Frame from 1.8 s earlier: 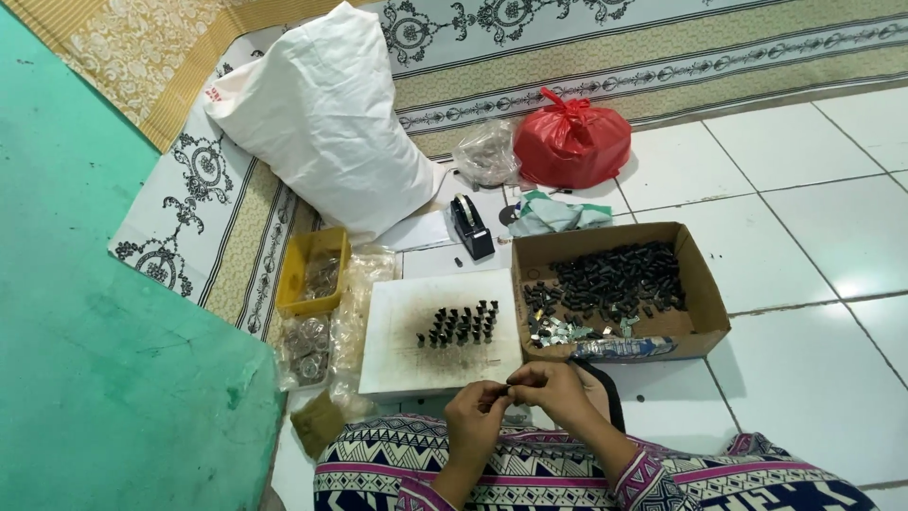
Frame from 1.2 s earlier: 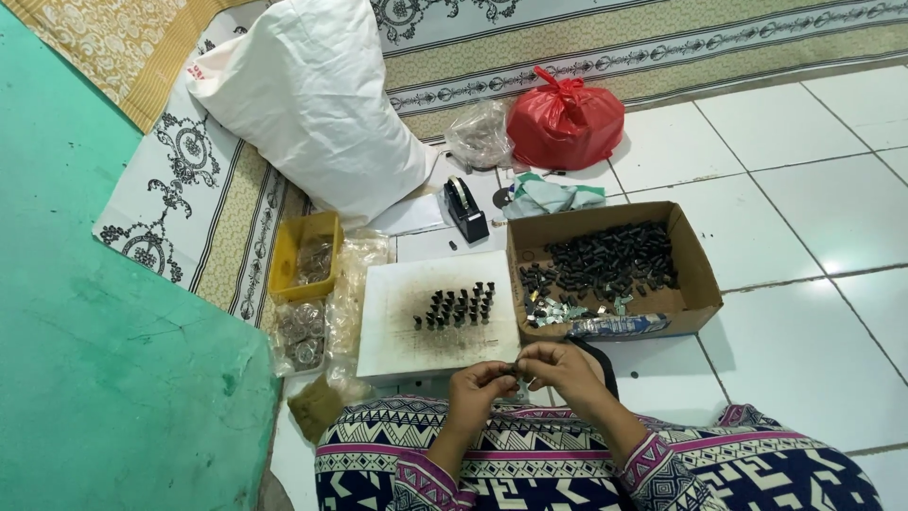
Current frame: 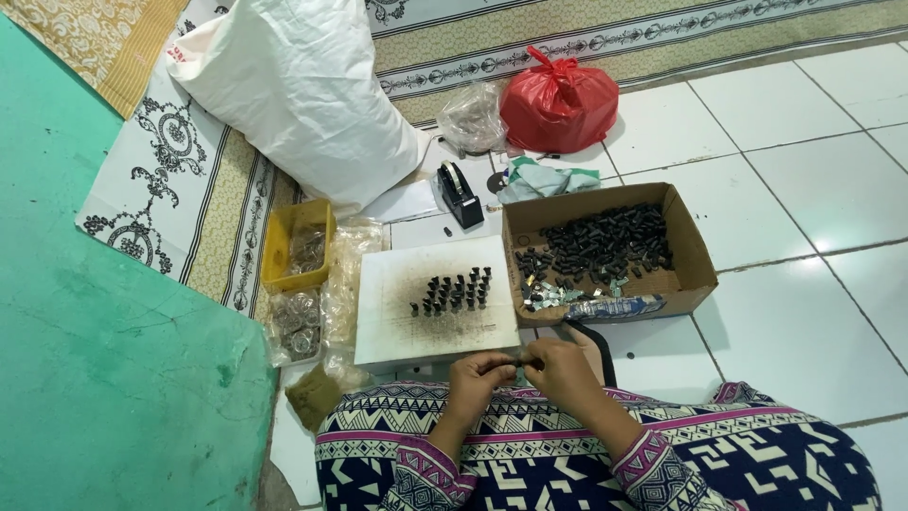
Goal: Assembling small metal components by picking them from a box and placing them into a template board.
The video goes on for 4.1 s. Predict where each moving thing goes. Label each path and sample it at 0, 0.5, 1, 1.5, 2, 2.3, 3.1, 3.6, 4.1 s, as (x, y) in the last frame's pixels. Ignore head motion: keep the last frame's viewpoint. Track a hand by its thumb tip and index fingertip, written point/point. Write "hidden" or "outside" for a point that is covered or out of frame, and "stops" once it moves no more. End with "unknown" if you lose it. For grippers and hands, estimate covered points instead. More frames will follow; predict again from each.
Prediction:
small black component with metal tip: (519, 362) (526, 380) (531, 391) (535, 399) (541, 411) (499, 383) (397, 298) (409, 312) hidden
left hand: (512, 372)/(514, 358) (518, 390)/(523, 379) (523, 400)/(527, 391) (529, 412)/(531, 398) (533, 421)/(535, 408) (498, 390)/(499, 377) (390, 303)/(389, 287) (390, 307)/(387, 289) (417, 307)/(411, 288)
right hand: (530, 368)/(524, 361) (535, 388)/(532, 385) (539, 404)/(535, 393) (549, 409)/(540, 402) (556, 420)/(547, 410) (508, 389)/(506, 385) (411, 297)/(407, 299) (412, 303)/(412, 307) (499, 284)/(495, 271)

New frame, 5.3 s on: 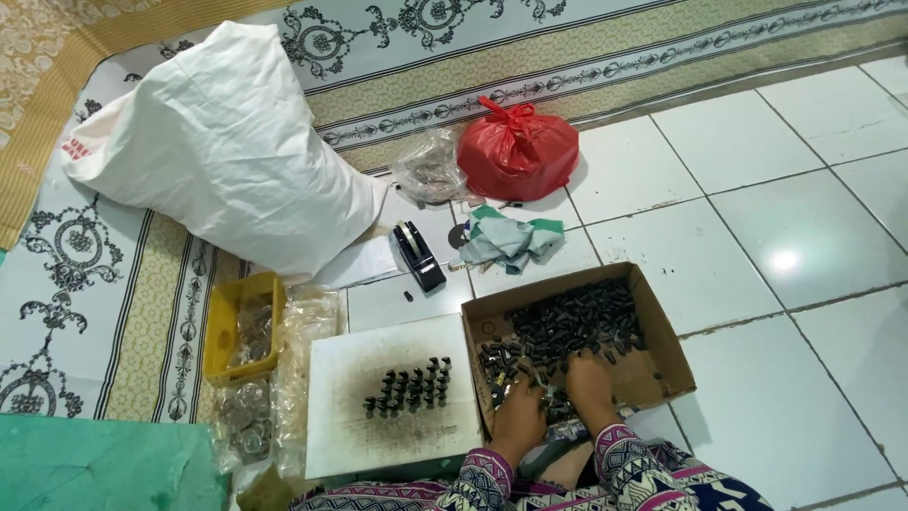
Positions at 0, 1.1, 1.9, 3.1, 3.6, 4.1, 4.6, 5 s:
small black component with metal tip: hidden (490, 474) (501, 500) (481, 507) (450, 493) (376, 442) (357, 396) (358, 396)
left hand: (535, 410)/(542, 393) (500, 485)/(493, 472) outside/(494, 506) (476, 510)/(478, 500) (448, 503)/(450, 489) (376, 447)/(378, 438) (320, 400)/(335, 386) (323, 398)/(331, 378)
right hand: (577, 369)/(576, 366) (510, 472)/(500, 470) (513, 503)/(507, 498) outside (458, 502)/(456, 492) (383, 449)/(379, 440) (361, 390)/(363, 390) (365, 384)/(365, 388)

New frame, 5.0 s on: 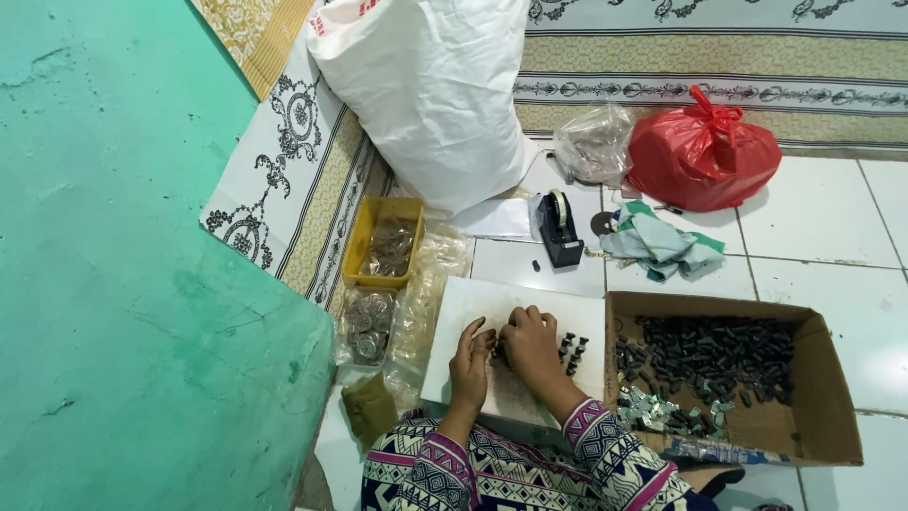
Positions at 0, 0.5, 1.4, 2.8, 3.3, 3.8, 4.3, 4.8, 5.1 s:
small black component with metal tip: hidden hidden hidden (613, 457) (617, 467) (610, 491) (604, 482) (546, 391) (531, 349)
left hand: (478, 335)/(482, 319) (502, 359)/(494, 331) (656, 395)/(664, 388) (612, 472)/(613, 458) (614, 479)/(614, 465) (602, 498)/(603, 488) (599, 490)/(601, 481) (539, 401)/(540, 386) (494, 337)/(495, 323)
right hand: (507, 336)/(507, 340) (592, 343)/(592, 339) (689, 415)/(687, 395) (642, 452)/(638, 455) (627, 478)/(627, 474) (619, 498)/(622, 501) (609, 486)/(608, 491) (555, 399)/(550, 395) (531, 352)/(533, 345)

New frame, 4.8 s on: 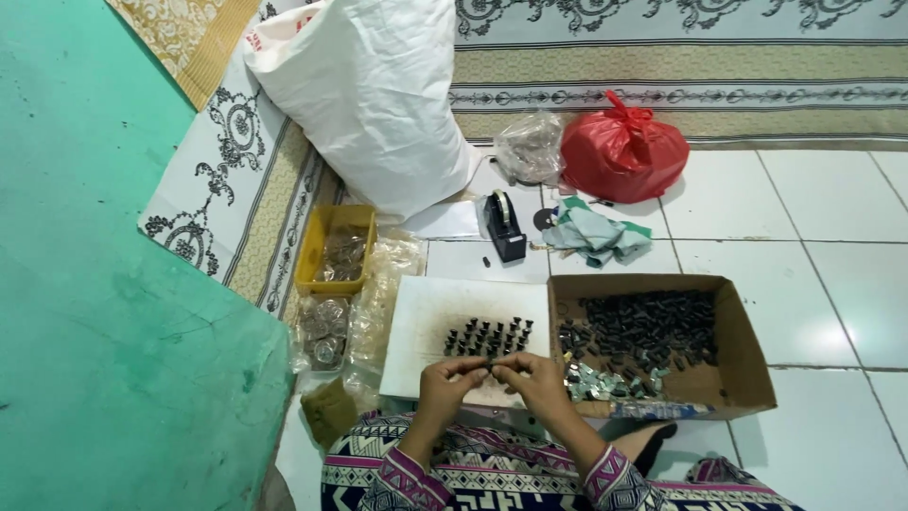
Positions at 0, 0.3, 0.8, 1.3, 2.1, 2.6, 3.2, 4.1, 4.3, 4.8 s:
small black component with metal tip: (490, 366) (474, 330) (455, 316) (460, 315) hidden hidden hidden hidden hidden hidden
small black component with metal tip: hidden hidden hidden hidden hidden hidden (634, 356) (592, 394) (587, 398) (586, 408)
left hand: (483, 376)/(484, 362) (438, 320)/(439, 307) (439, 310)/(447, 295) (443, 313)/(448, 297) (623, 353)/(624, 344) (623, 355)/(625, 351) (636, 359)/(634, 352) (589, 404)/(592, 391) (584, 408)/(588, 398) (584, 417)/(590, 404)
right hand: (498, 372)/(494, 370) (474, 332)/(477, 326) (464, 316)/(462, 315) (467, 313)/(465, 315) (651, 375)/(651, 369) (665, 368)/(647, 354) (658, 361)/(650, 352) (597, 398)/(593, 400) (594, 402)/(591, 404) (595, 410)/(593, 412)

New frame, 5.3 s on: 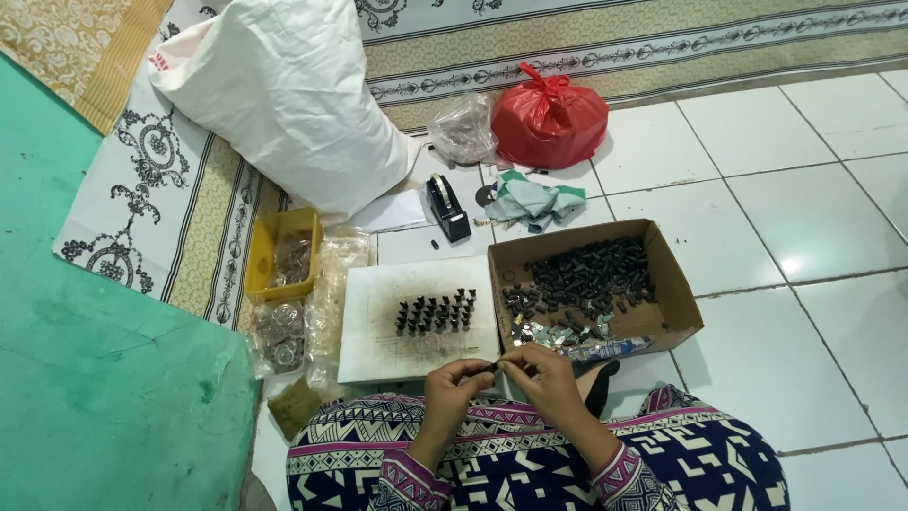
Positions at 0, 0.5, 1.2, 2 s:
small black component with metal tip: (494, 366) (486, 375) (479, 372) (456, 353)
left hand: (492, 379)/(492, 367) (483, 386)/(486, 375) (474, 380)/(475, 368) (452, 361)/(453, 354)
right hand: (504, 368)/(502, 367) (491, 378)/(493, 377) (486, 370)/(484, 370) (465, 352)/(461, 355)

